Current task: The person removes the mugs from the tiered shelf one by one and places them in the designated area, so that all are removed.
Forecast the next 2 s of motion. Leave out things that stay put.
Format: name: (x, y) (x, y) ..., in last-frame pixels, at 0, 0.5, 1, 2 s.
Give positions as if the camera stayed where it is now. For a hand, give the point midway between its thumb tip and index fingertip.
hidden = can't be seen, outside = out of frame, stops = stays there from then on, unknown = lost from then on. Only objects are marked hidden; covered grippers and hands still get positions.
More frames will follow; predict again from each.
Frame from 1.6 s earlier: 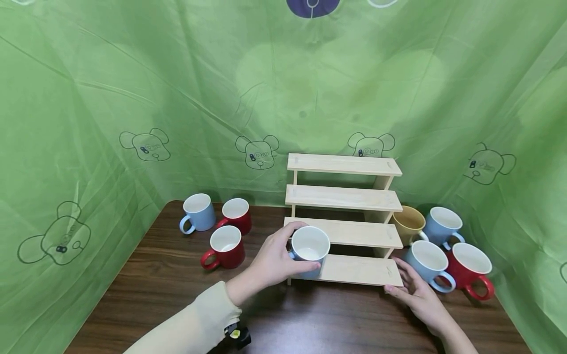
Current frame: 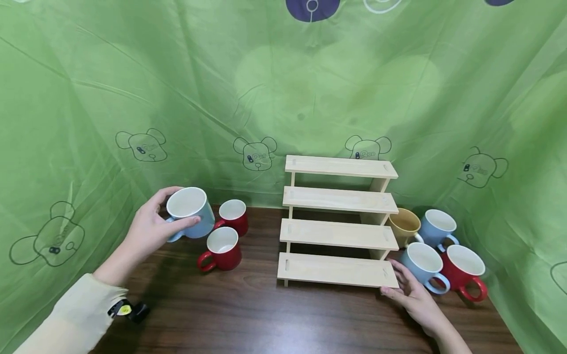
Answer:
light blue mug with white interior: (191, 211) (179, 228) (176, 239) (176, 247)
left hand: (188, 205) (176, 222) (172, 234) (171, 241)

